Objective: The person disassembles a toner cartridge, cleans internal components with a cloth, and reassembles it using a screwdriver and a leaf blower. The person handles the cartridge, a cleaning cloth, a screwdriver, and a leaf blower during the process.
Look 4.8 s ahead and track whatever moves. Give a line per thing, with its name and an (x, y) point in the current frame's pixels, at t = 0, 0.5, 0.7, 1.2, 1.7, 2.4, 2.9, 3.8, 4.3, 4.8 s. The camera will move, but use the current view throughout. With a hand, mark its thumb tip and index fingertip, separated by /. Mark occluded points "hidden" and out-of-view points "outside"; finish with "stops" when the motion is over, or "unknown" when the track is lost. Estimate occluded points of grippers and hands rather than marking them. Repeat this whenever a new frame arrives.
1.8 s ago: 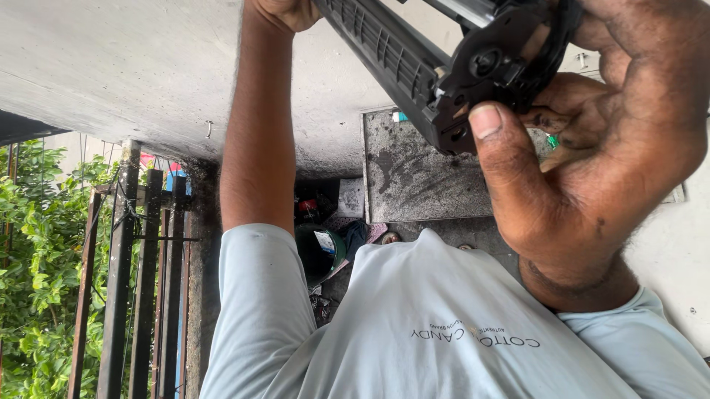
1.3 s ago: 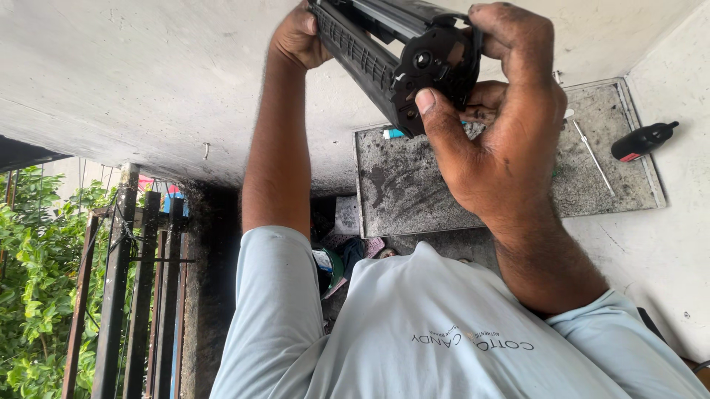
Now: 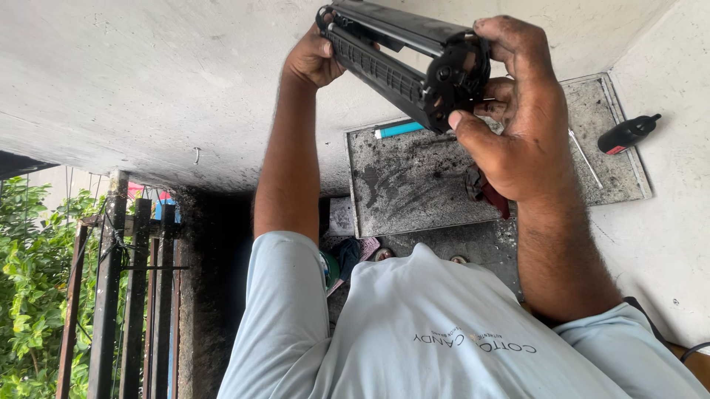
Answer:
black toner cartridge: (402, 58) (420, 126) (427, 155) (431, 169) (428, 167) (427, 167) (424, 170) (426, 169) (426, 168) (432, 170)
left hand: (334, 50)/(361, 11) (375, 149)/(364, 101) (390, 178)/(380, 137) (399, 195)/(385, 159) (400, 195)/(387, 161) (398, 195)/(388, 162) (392, 199)/(383, 165) stops
right hand: (450, 112)/(489, 29) (475, 158)/(493, 110) (474, 175)/(480, 136) (478, 184)/(482, 147) (401, 194)/(393, 184) (401, 198)/(391, 183) (404, 199)/(388, 187) (413, 203)/(392, 191) (410, 199)/(402, 189) (410, 200)/(402, 189)

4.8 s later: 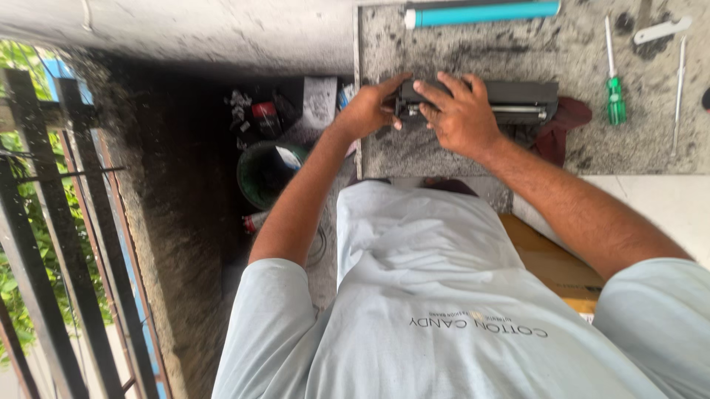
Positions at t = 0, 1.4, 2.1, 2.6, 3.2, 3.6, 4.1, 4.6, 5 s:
green-handled screwdriver: (614, 76) (614, 76) (614, 76) (610, 96) (628, 125) (624, 128) (601, 117) (548, 124) (563, 131)
small brass screw: hidden hidden (567, 101) (557, 82) (542, 53) (530, 28) (515, 10) (526, 39) (562, 49)
left hand: (398, 121)/(409, 71) (420, 140)/(410, 107) (563, 98)/(565, 106) (544, 78)/(544, 87) (498, 21)/(506, 21) (520, 14)/(531, 7) (509, 7)/(524, 4) (527, 33)/(542, 31) (534, 56)/(552, 36)
right hand: (428, 128)/(422, 110) (592, 36)/(590, 31) (568, 110)/(582, 104) (597, 109)/(621, 100) (644, 153)/(642, 134) (631, 167)/(662, 149) (607, 154)/(634, 138) (561, 148)/(548, 137) (565, 152)/(561, 140)

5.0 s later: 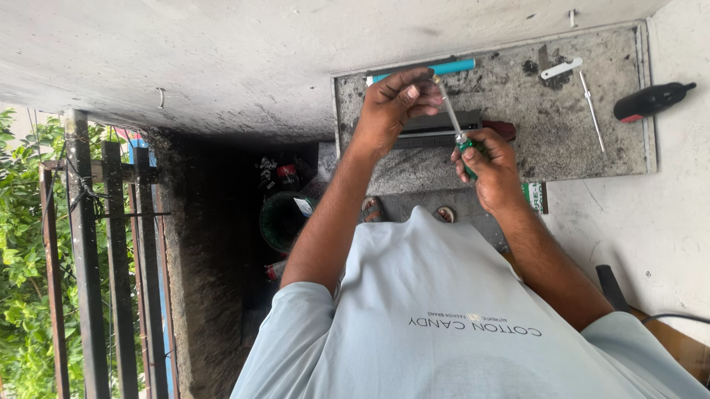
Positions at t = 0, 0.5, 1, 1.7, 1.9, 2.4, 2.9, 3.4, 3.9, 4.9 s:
black toner cartridge: (424, 131) (419, 134) (408, 114) (401, 120) (401, 117) (408, 122) (396, 103) (392, 106) (401, 107) (385, 91)
green-handled screwdriver: (459, 134) (507, 165) (498, 186) (493, 208) (496, 213) (494, 219) (469, 201) (464, 202) (458, 204) (465, 210)
small brass screw: (436, 79) (510, 110) (511, 135) (489, 156) (497, 161) (498, 168) (447, 141) (437, 136) (425, 133) (432, 140)
left hand: (414, 86)/(426, 72) (403, 157)/(413, 119) (412, 156)/(385, 119) (396, 189)/(412, 167) (369, 171)/(418, 173) (418, 165)/(454, 153) (400, 144)/(441, 116) (386, 145)/(422, 109) (394, 147)/(422, 105) (399, 137)/(427, 118)
right hand: (466, 148)/(462, 141) (508, 182)/(510, 173) (494, 202)/(501, 193) (492, 220)/(495, 210) (494, 225)/(498, 216) (489, 233)/(495, 225) (465, 217)/(470, 207) (461, 215)/(465, 204) (453, 217)/(465, 205) (456, 222)/(477, 213)

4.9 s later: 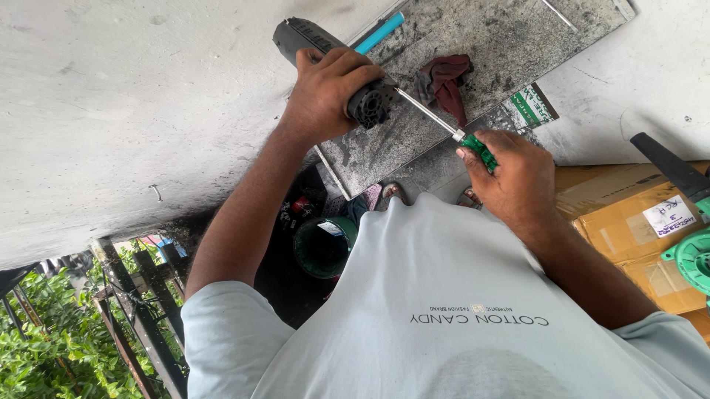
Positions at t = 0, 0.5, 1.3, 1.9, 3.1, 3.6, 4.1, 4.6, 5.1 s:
black toner cartridge: (331, 69) (326, 74) (356, 105) (359, 106) (365, 103) (366, 109) stops
green-handled screwdriver: (456, 134) (458, 139) (463, 143) (458, 145) (468, 142) (469, 140) (468, 139) (468, 137) (463, 143)
small brass screw: (396, 89) (405, 102) hidden hidden hidden hidden hidden hidden hidden
left hand: (370, 105)/(382, 72) (372, 116)/(391, 85) (395, 132)/(410, 110) (391, 134)/(411, 118) (403, 131)/(421, 116) (402, 137)/(420, 118) stops
right hand: (459, 152)/(476, 133) (461, 158)/(480, 155) (467, 149)/(478, 156) (461, 154)/(472, 156) (469, 153)/(481, 156) (473, 150)/(481, 153) (470, 148)/(481, 149) (472, 146)/(482, 146) (465, 149)/(482, 154)

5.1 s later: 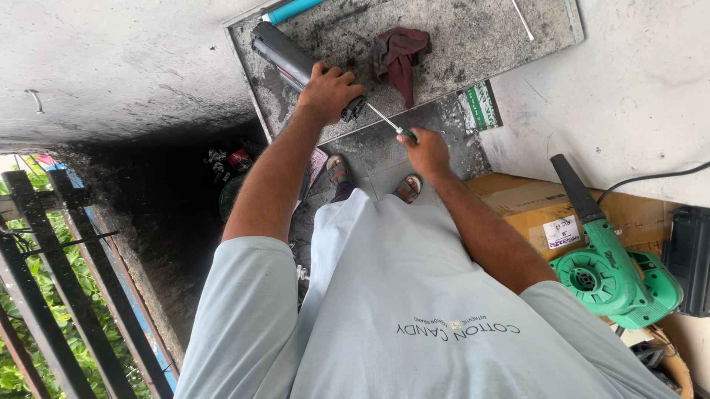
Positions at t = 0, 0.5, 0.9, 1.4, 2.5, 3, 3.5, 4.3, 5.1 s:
black toner cartridge: (303, 69) (300, 69) (300, 69) (300, 67) (298, 71) (298, 68) (296, 67) (292, 73) (287, 64)
green-handled screwdriver: (397, 129) (399, 124) (397, 121) (399, 120) (393, 125) (395, 122) (395, 121) (388, 122) (465, 30)
left hand: (336, 108)/(358, 92) (334, 108)/(355, 90) (333, 109)/(355, 90) (335, 107)/(356, 90) (334, 106)/(355, 90) (336, 107)/(356, 91) (333, 108)/(353, 93) (328, 108)/(349, 90) (340, 89)/(311, 35)
right hand: (398, 134)/(412, 144) (401, 126)/(405, 128) (398, 130)/(409, 126) (401, 130)/(410, 127) (398, 126)/(397, 140) (401, 121)/(401, 139) (402, 121)/(399, 138) (391, 130)/(387, 120) (464, 41)/(470, 19)

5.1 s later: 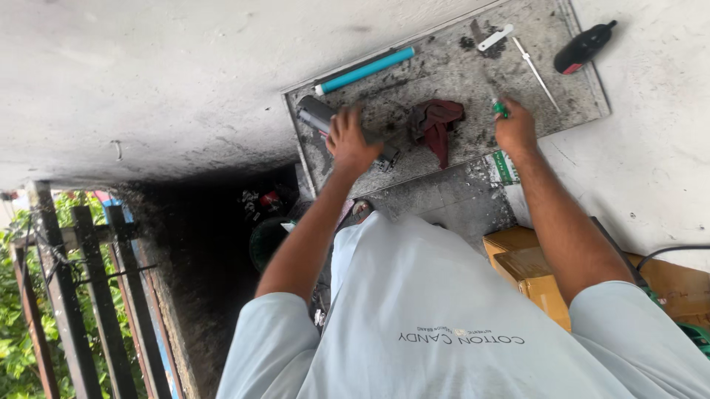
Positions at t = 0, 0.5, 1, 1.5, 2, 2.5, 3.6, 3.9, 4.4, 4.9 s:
black toner cartridge: (338, 127) (346, 136) (335, 141) (373, 136) (392, 142) (383, 135) (386, 138) (384, 138) stops
green-handled screwdriver: (498, 103) (482, 78) stops
maroon cleaning cloth: (436, 124) (429, 123) (431, 114) (434, 122) (434, 122) (434, 122) (509, 127) (467, 153) (443, 136) (443, 145)
left hand: (383, 150)/(361, 105) (360, 141)/(313, 124) (342, 150)/(309, 131) (368, 155)/(358, 115) (373, 155)/(398, 125) (361, 151)/(372, 112) (352, 170)/(344, 132) (350, 172)/(344, 135) (349, 168)/(341, 131) (348, 168)/(338, 130)
right hand: (496, 112)/(502, 94) (435, 142)/(433, 127) (427, 141)/(424, 122) (373, 192)/(376, 176) (377, 182)/(382, 181) (423, 152)/(421, 114) (541, 126)/(544, 126) (498, 142)/(502, 143) (480, 132)/(492, 116) (411, 179)/(411, 172)

